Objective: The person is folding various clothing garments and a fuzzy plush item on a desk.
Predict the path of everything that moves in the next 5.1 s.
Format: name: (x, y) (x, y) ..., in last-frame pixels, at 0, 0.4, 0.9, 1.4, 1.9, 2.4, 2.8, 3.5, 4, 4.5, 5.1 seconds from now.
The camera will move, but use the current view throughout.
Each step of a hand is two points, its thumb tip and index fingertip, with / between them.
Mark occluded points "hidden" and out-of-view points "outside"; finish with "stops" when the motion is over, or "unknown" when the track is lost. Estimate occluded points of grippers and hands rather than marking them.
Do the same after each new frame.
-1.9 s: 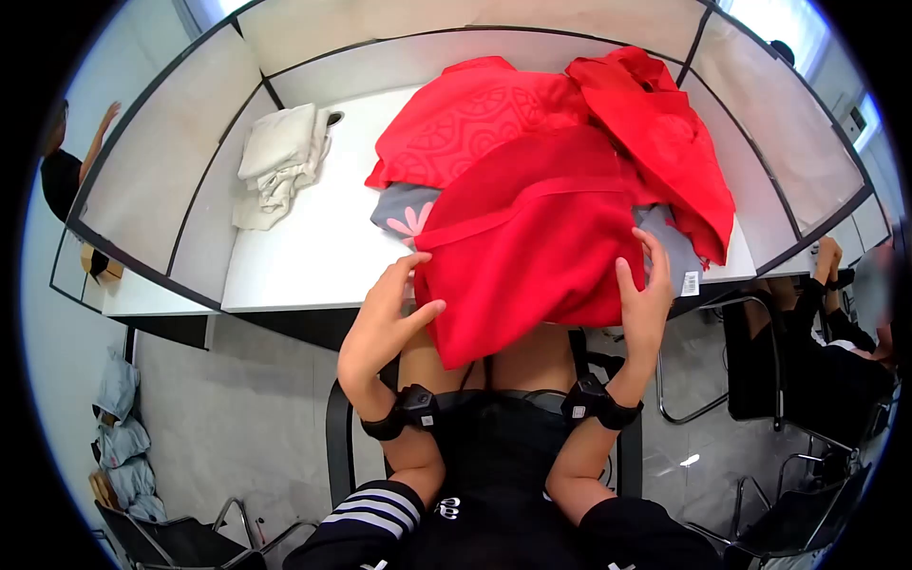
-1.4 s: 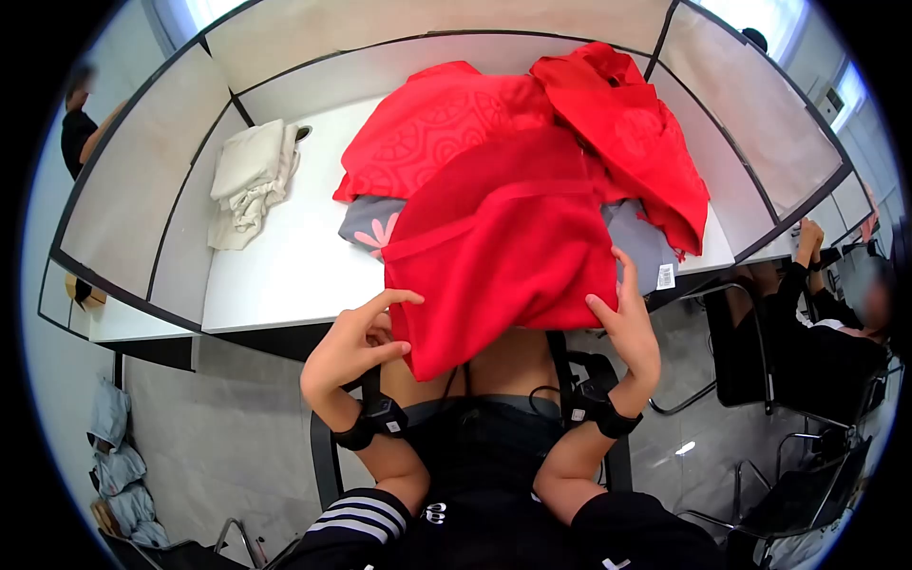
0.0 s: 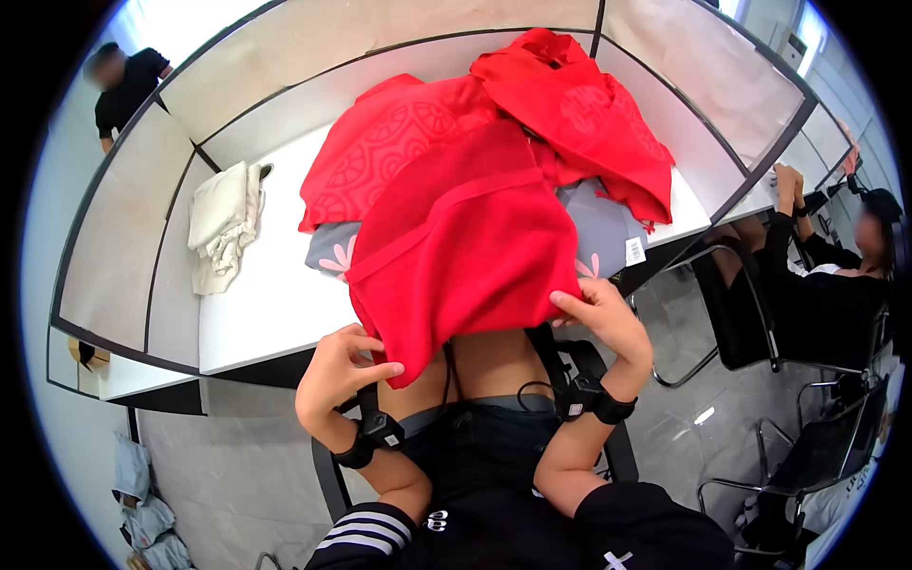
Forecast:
dark red towel with gold trim: (459, 249) (465, 253) (466, 247) (465, 258) (501, 348) (528, 399) (551, 465) (532, 487) (519, 490) (516, 498) (501, 485)
left hand: (395, 364)/(385, 342) (333, 321)/(339, 332) (378, 365)/(377, 327) (299, 347)/(290, 353) (213, 443)/(234, 436) (240, 524)/(249, 526) (253, 539)/(260, 534) (250, 548)/(258, 541) (262, 545)/(262, 541) (251, 525)/(254, 529) (260, 526)/(255, 521)
right hand: (557, 287)/(556, 298) (572, 286)/(569, 298) (587, 267)/(582, 273) (616, 274)/(622, 253) (698, 337)/(705, 352) (727, 476)/(719, 495) (741, 499)/(722, 517) (709, 512)/(713, 549) (707, 515)/(709, 551) (720, 497)/(730, 506) (710, 469)/(718, 479)

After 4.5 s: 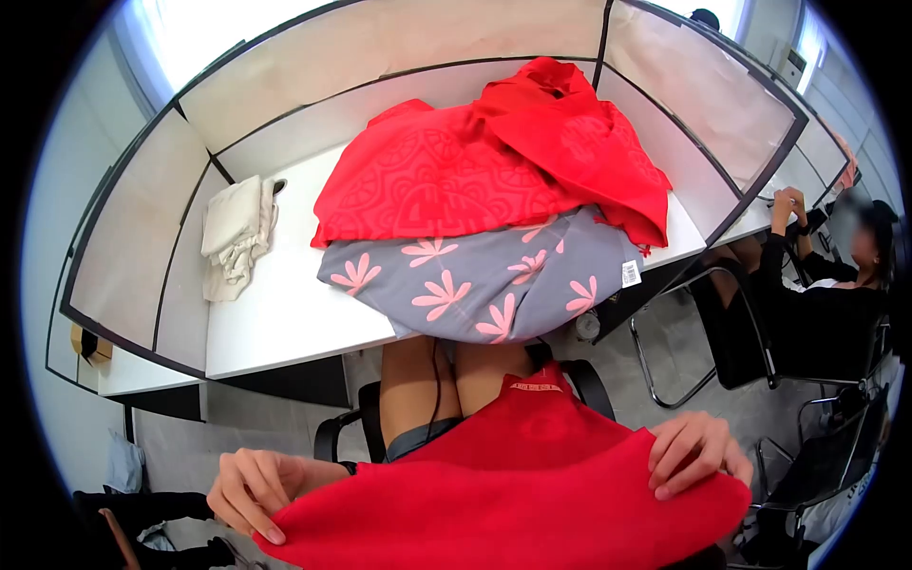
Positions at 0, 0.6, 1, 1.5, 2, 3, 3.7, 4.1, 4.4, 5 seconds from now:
dark red towel with gold trim: (513, 492) (499, 480) (494, 480) (489, 468) (475, 466) (442, 71) (454, 195) (455, 207) (454, 207) (462, 236)
left hand: (255, 517)/(257, 521) (263, 518)/(258, 514) (257, 502)/(254, 508) (263, 516)/(250, 504) (273, 501)/(256, 494) (99, 225)/(87, 211) (326, 188)/(312, 174) (376, 283)/(372, 247) (347, 274)/(349, 260) (317, 222)/(321, 216)
right hand: (710, 497)/(719, 502) (699, 470)/(706, 479) (690, 467)/(676, 472) (693, 436)/(697, 422) (680, 440)/(682, 431) (739, 134)/(729, 110) (563, 180)/(574, 153) (555, 260)/(543, 215) (573, 256)/(558, 229) (571, 211)/(579, 193)

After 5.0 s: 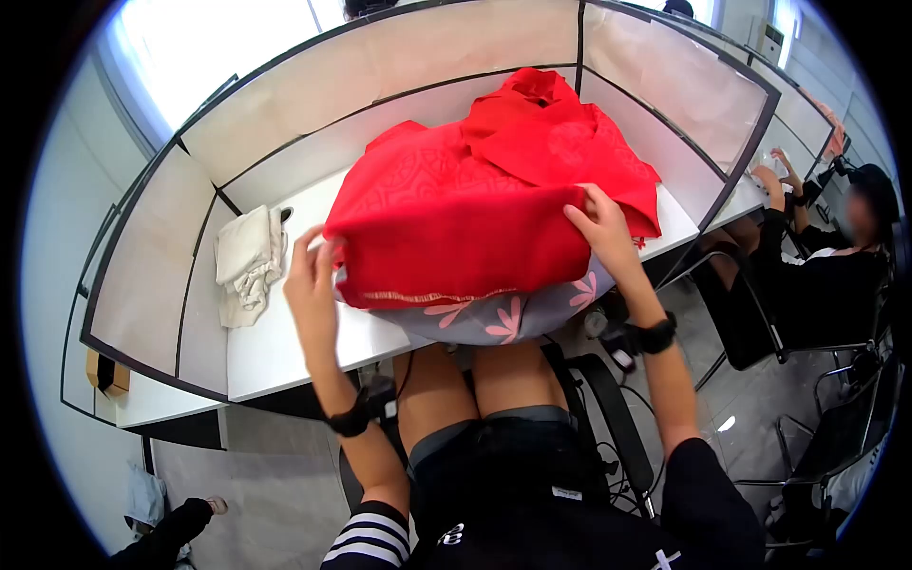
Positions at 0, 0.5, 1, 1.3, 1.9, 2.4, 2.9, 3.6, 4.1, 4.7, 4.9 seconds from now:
dark red towel with gold trim: (463, 245) (464, 270) (460, 261) (456, 271) (391, 271) (387, 279) (386, 279) (403, 280) stops
left hand: (330, 243)/(333, 237) (397, 280)/(381, 253) (363, 264)/(355, 252) (443, 259)/(442, 235) (341, 281)/(360, 252) (375, 286)/(340, 276) (366, 282)/(356, 265) (382, 254)/(382, 250) stops
right hand: (562, 212)/(568, 195) (552, 269)/(562, 253) (551, 222)/(563, 213) (540, 244)/(564, 242) (376, 275)/(380, 247) (400, 303)/(387, 267) (397, 272)/(394, 256) (394, 252)/(397, 247) (395, 247)/(398, 242) (393, 258)/(394, 250) (393, 258)/(395, 252)

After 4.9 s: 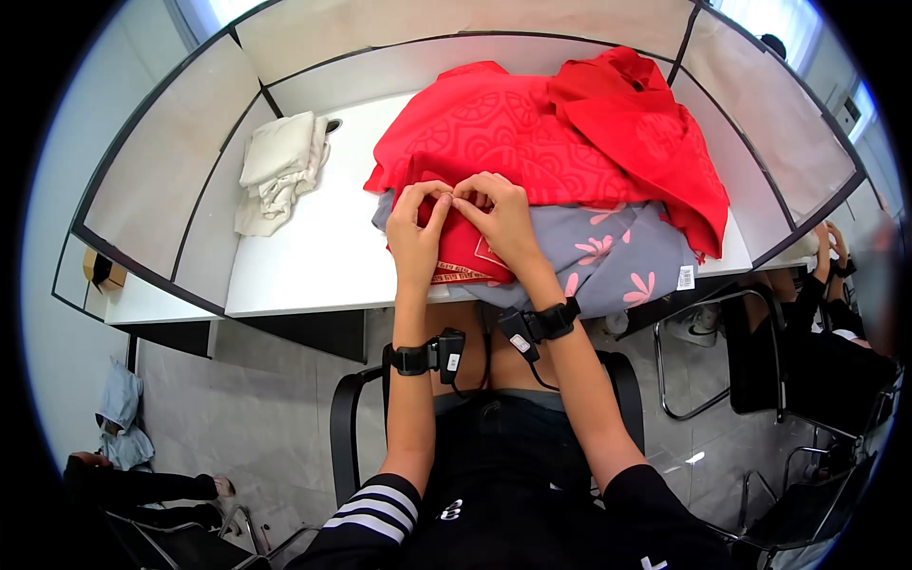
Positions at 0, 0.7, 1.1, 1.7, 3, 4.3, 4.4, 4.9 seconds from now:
left hand: (447, 193)/(444, 188) (447, 198)/(440, 193) (445, 200)/(440, 193) (445, 202)/(442, 194) (460, 167)/(460, 164) (458, 188)/(455, 187) stops

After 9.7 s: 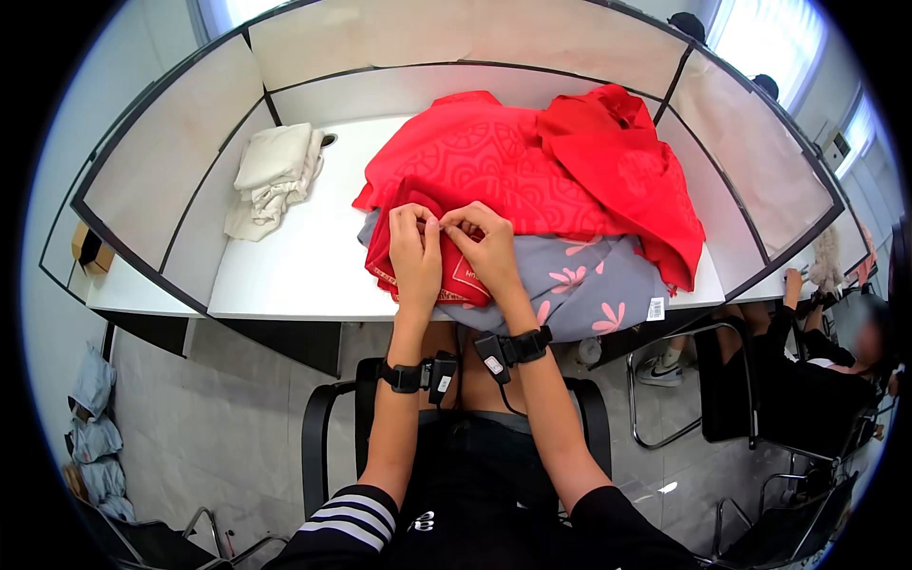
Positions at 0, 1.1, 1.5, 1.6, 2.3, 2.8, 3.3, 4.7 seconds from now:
left hand: (431, 215)/(427, 215) (441, 210)/(435, 198) (440, 215)/(438, 205) (441, 218)/(442, 209) (443, 227)/(445, 214) (439, 222)/(436, 219) stops
right hand: (450, 225)/(446, 217) (448, 223)/(453, 199) (449, 224)/(454, 200) (450, 222)/(457, 202) (451, 222)/(457, 206) (448, 224)/(452, 207) (447, 227)/(447, 209) (446, 229)/(451, 215)

